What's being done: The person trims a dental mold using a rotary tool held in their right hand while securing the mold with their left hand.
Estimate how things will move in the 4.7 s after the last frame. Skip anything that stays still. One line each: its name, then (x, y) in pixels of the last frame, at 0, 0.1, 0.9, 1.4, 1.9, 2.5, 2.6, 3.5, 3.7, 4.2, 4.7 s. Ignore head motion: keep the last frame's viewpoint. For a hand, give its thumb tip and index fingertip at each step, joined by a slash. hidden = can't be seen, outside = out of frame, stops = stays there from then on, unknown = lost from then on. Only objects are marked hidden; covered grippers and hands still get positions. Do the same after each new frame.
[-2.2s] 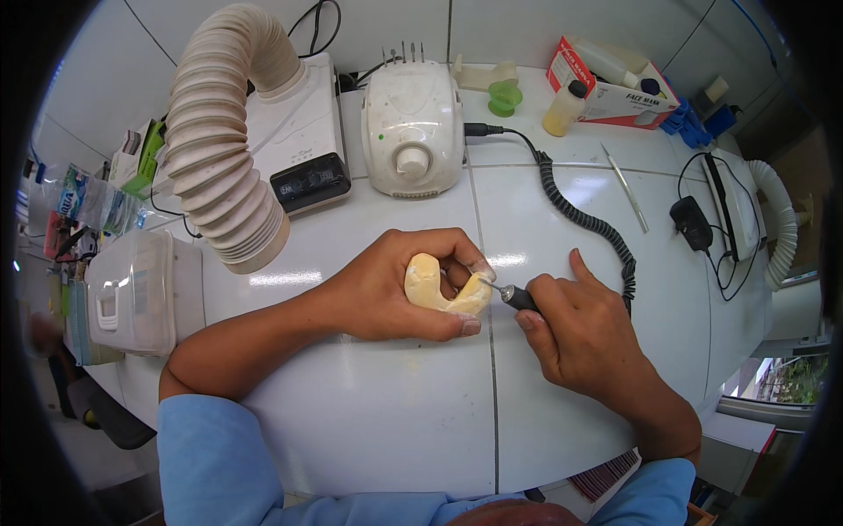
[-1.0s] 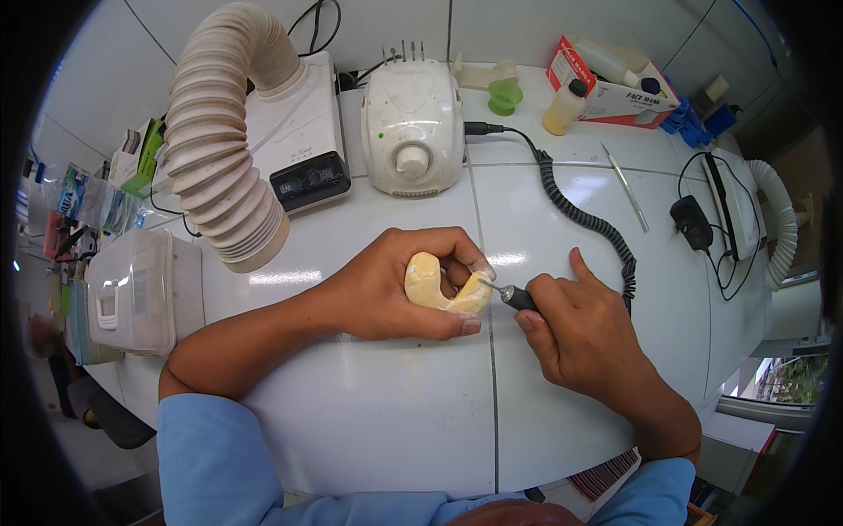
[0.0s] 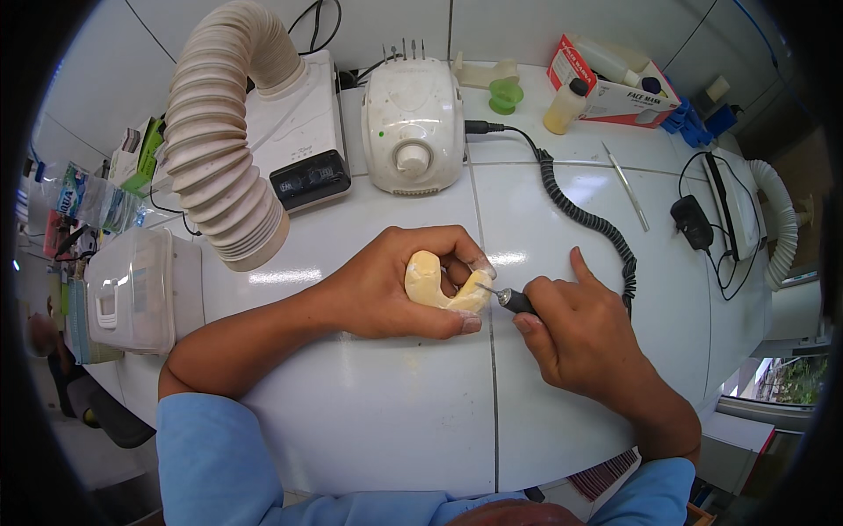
yellow horseshoe-shaped dental mold: (445, 301) (445, 301) (445, 301) (446, 302) (439, 251) (469, 255) (469, 242) (452, 231) (452, 227) (445, 237) (440, 243)
black rotary handpiece with coiled cord: (519, 302) (522, 300) (519, 303) (524, 296) (562, 256) (569, 241) (567, 241) (527, 293) (520, 300) (525, 298) (527, 292)
left hand: (464, 333)/(478, 279) (465, 333)/(479, 278) (465, 332)/(478, 278) (466, 336)/(479, 280) (471, 292)/(461, 253) (458, 273)/(476, 245) (457, 270)/(477, 242) (467, 310)/(477, 217) (467, 301)/(482, 202) (467, 314)/(480, 213) (467, 315)/(477, 217)
right hand: (516, 319)/(537, 307) (516, 321)/(536, 308) (516, 318)/(535, 307) (519, 314)/(540, 305) (547, 271)/(569, 264) (557, 247)/(576, 246) (556, 248)/(575, 246) (518, 310)/(541, 296) (513, 317)/(536, 307) (514, 313)/(540, 304) (517, 309)/(546, 303)

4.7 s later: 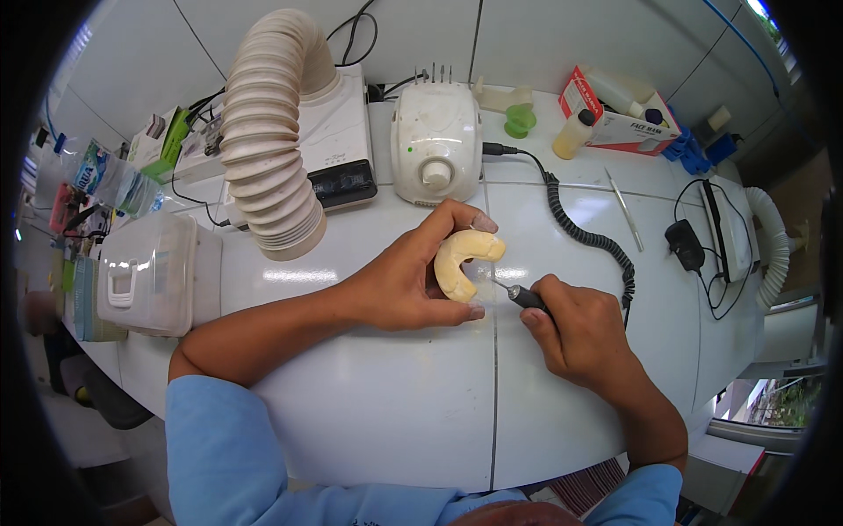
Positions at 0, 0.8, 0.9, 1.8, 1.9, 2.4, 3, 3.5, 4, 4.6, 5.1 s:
yellow horseshoe-shaped dental mold: (454, 251) (441, 268) (442, 262) (468, 268) (465, 261) (468, 280) stops
black rotary handpiece with coiled cord: (529, 300) (533, 296) (535, 295) (540, 283) (539, 283) (524, 313) (516, 314) (514, 311) (510, 314) stops
left hand: (475, 317)/(489, 230) (473, 334)/(471, 253) (473, 321)/(462, 243) (476, 296)/(475, 216) (466, 304)/(483, 223) (477, 332)/(491, 248) (475, 349)/(495, 264) (477, 351)/(477, 259) (480, 347)/(469, 258) stops
right hand: (519, 314)/(546, 311) (524, 309)/(548, 306) (528, 306)/(550, 305) (534, 294)/(554, 297) (534, 295)/(554, 298) (525, 324)/(546, 326) (516, 325)/(539, 326) (512, 323)/(538, 325) (507, 327)/(532, 331) stops

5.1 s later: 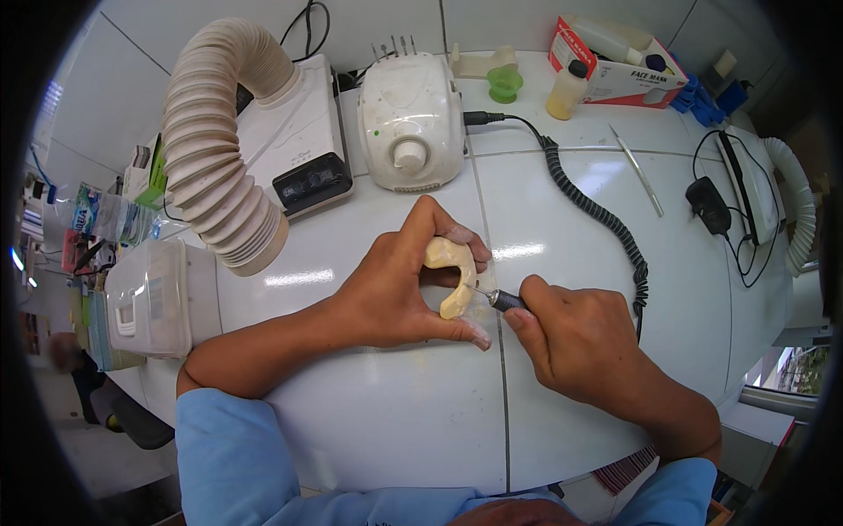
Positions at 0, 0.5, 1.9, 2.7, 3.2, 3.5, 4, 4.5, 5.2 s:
left hand: (482, 346)/(458, 243) (484, 345)/(462, 243) (486, 349)/(467, 245) (486, 347)/(465, 244) (487, 347)/(465, 244) (486, 346)/(464, 243) (487, 347)/(465, 244) (487, 341)/(466, 242) (482, 340)/(481, 247)

